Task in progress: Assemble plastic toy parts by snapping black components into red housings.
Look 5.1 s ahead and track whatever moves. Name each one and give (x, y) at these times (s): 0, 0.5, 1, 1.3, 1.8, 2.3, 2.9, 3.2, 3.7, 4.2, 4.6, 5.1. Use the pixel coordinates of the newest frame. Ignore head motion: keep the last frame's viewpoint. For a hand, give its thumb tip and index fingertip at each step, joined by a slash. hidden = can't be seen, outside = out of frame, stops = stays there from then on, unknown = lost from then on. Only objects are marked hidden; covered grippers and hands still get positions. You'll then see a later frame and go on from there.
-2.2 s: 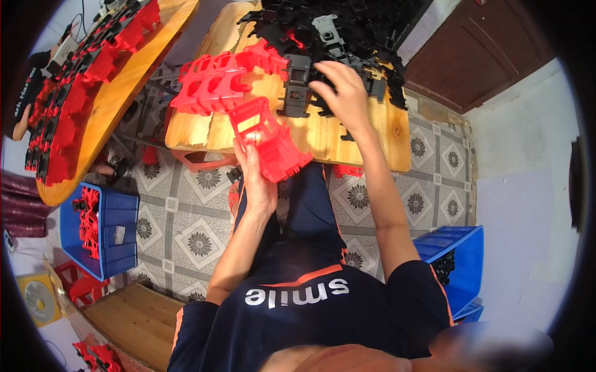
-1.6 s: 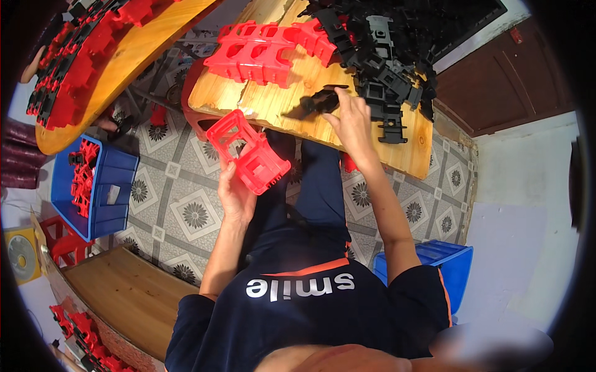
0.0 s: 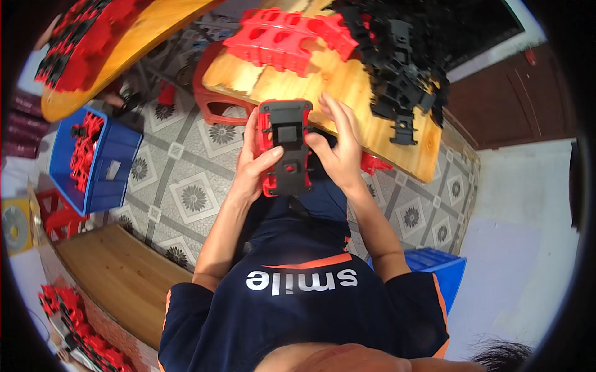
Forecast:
red plastic toy car housing: (282, 147) (248, 127) (212, 136) (216, 134) (216, 133) (225, 132) (235, 131) (227, 135) (141, 142) (95, 326) hidden hidden
black plastic toy chassis plate: (288, 147) (256, 122) (225, 124) (229, 123) (228, 122) (232, 127) (238, 127) (231, 135) (147, 140) (88, 328) hidden hidden
left hand: (280, 146)/(260, 111) (232, 117)/(208, 99) (199, 119)/(182, 109) (203, 115)/(190, 104) (180, 128)/(191, 98) (229, 124)/(192, 102) (224, 120)/(199, 102) (206, 119)/(192, 105) (139, 159)/(91, 161) (87, 339)/(103, 342) (64, 268)/(62, 271) (285, 60)/(283, 39)
right hand: (301, 134)/(319, 104) (277, 142)/(270, 105) (236, 148)/(226, 124) (241, 146)/(229, 128) (245, 141)/(229, 129) (242, 154)/(242, 110) (234, 115)/(238, 82) (215, 114)/(218, 82) (194, 164)/(187, 132) (232, 165)/(223, 155) (251, 174)/(248, 159) (301, 62)/(307, 52)

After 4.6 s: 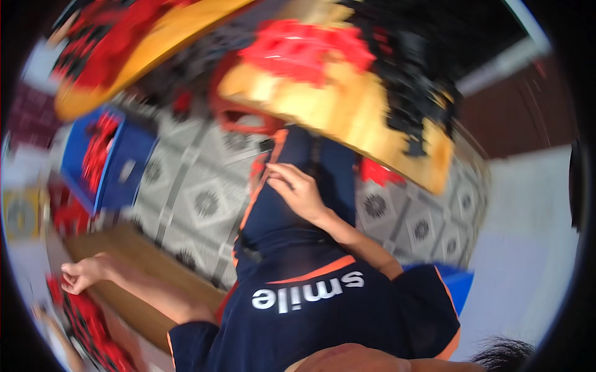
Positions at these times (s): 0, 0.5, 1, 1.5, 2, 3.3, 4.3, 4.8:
red plastic toy car housing: (283, 61) (307, 64) (346, 102) (336, 128) (330, 117) (321, 144) (75, 282) (104, 347)
black plastic toy chassis plate: hidden (396, 50) (396, 50) (385, 38) (420, 80) (325, 142) (76, 278) (99, 347)
left hand: (72, 252)/(68, 254) (313, 72)/(313, 51) (349, 111)/(305, 72) (326, 130)/(302, 103) (320, 111)/(301, 95) (327, 141)/(308, 103) (77, 269)/(79, 283) (77, 308)/(96, 317)
right hand: (273, 181)/(271, 166) (328, 76)/(334, 66) (340, 156)/(342, 143) (377, 44)/(391, 42) (428, 94)/(425, 78) (329, 117)/(333, 90) (227, 161)/(213, 134) (268, 153)/(261, 143)

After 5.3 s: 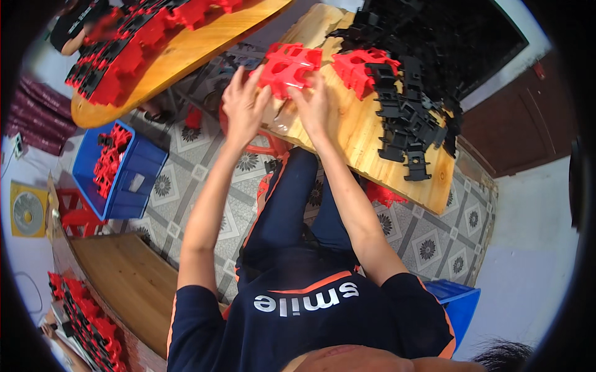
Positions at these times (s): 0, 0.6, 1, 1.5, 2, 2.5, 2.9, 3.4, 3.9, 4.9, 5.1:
red plastic toy car housing: (282, 76) (316, 125) (288, 149) (265, 161) (262, 160) (264, 162) (265, 168) (234, 151) (74, 287) hidden hidden
black plastic toy chassis plate: (385, 87) (385, 87) (386, 95) (315, 113) (306, 124) (279, 153) (275, 165) (236, 148) (69, 279) hidden hidden
left hand: (257, 92)/(255, 74) (320, 121)/(304, 102) (260, 142)/(281, 129) (247, 161)/(250, 147) (245, 163)/(239, 146) (257, 165)/(249, 140) (259, 166)/(243, 140) (214, 142)/(210, 129) (75, 284)/(66, 308) (69, 256)/(49, 262) (221, 95)/(212, 80)
right hand: (297, 89)/(310, 80) (343, 151)/(346, 135) (377, 75)/(393, 68) (344, 138)/(346, 133) (322, 117)/(320, 108) (288, 170)/(301, 162) (284, 170)/(298, 158) (270, 148)/(266, 120) (204, 181)/(188, 144) (281, 165)/(279, 155) (283, 102)/(293, 84)

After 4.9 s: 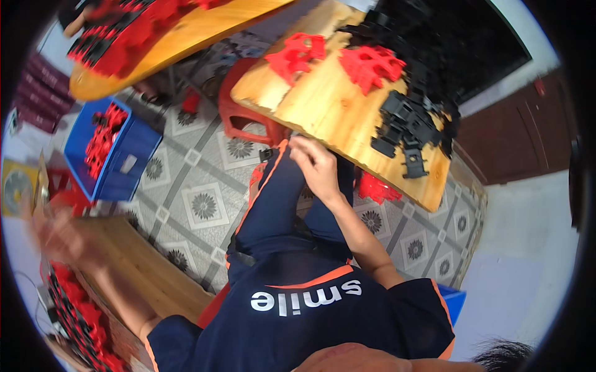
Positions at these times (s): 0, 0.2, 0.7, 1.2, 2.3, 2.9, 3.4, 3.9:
red plastic toy car housing: (295, 57) (295, 57) (305, 116) (299, 149) (253, 138) (261, 137) (268, 140) (271, 144)
black plastic toy chassis plate: (391, 128) (391, 128) (391, 128) (378, 87) (330, 117) (331, 109) (290, 133) (286, 143)
left hand: (49, 232)/(27, 239) (243, 69)/(233, 53) (296, 118)/(280, 94) (273, 162)/(289, 133) (239, 141)/(225, 127) (252, 141)/(229, 124) (273, 146)/(243, 117) (277, 148)/(243, 118)
right hand: (292, 151)/(290, 140) (301, 87)/(313, 71) (361, 121)/(378, 102) (376, 102)/(392, 90) (338, 107)/(338, 98) (340, 120)/(346, 108) (299, 152)/(308, 139) (301, 150)/(313, 135)

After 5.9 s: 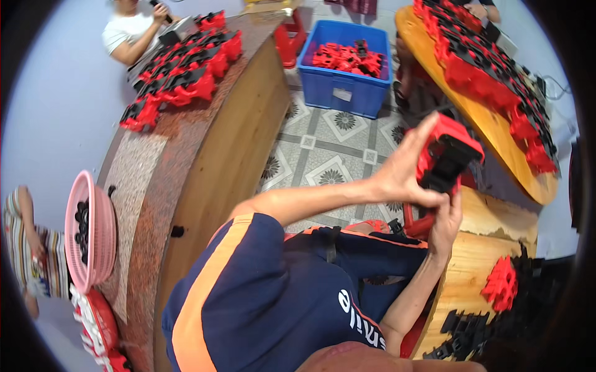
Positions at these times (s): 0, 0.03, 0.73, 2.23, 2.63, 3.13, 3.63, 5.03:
red plastic toy car housing: (447, 151) (432, 129) (148, 114) hidden hidden hidden hidden hidden
black plastic toy chassis plate: (447, 166) (432, 143) (146, 108) hidden hidden hidden hidden hidden
red plastic toy car housing: (498, 286) (498, 286) (498, 286) (454, 223) (402, 190) (383, 172) (366, 152) (403, 175)
left hand: (433, 191)/(420, 105) (426, 174)/(404, 83) (143, 105)/(135, 126) (455, 235)/(459, 206) (398, 182)/(397, 173) (375, 156)/(385, 169) (356, 140)/(365, 151) (399, 167)/(404, 165)
right hand: (439, 196)/(448, 171) (434, 185)/(442, 159) (418, 230)/(422, 220) (489, 234)/(494, 232) (463, 203)/(475, 199) (365, 284)/(370, 282) (341, 245)/(342, 235) (413, 194)/(438, 181)

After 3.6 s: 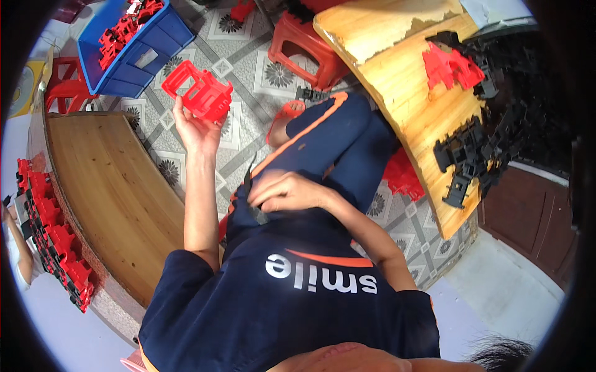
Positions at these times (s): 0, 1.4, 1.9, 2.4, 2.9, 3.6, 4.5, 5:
red plastic toy car housing: (197, 91) (239, 68) (277, 84) (273, 98) (274, 94) (247, 99) (180, 47) (109, 307)
black plastic toy chassis plate: hidden (284, 68) (297, 116) (310, 89) (305, 89) (283, 87) (261, 20) (103, 317)
left hand: (175, 98)/(199, 88) (233, 76)/(241, 63) (259, 84)/(292, 81) (268, 100)/(258, 79) (277, 107)/(258, 73) (254, 78)/(219, 50) (221, 41)/(147, 9) (97, 320)/(94, 314)
right hand: (264, 200)/(254, 191) (274, 87)/(292, 45) (332, 101)/(321, 89) (327, 121)/(334, 101) (303, 114)/(323, 106) (270, 50)/(267, 36) (266, 75)/(266, 19) (244, 71)/(233, 60)

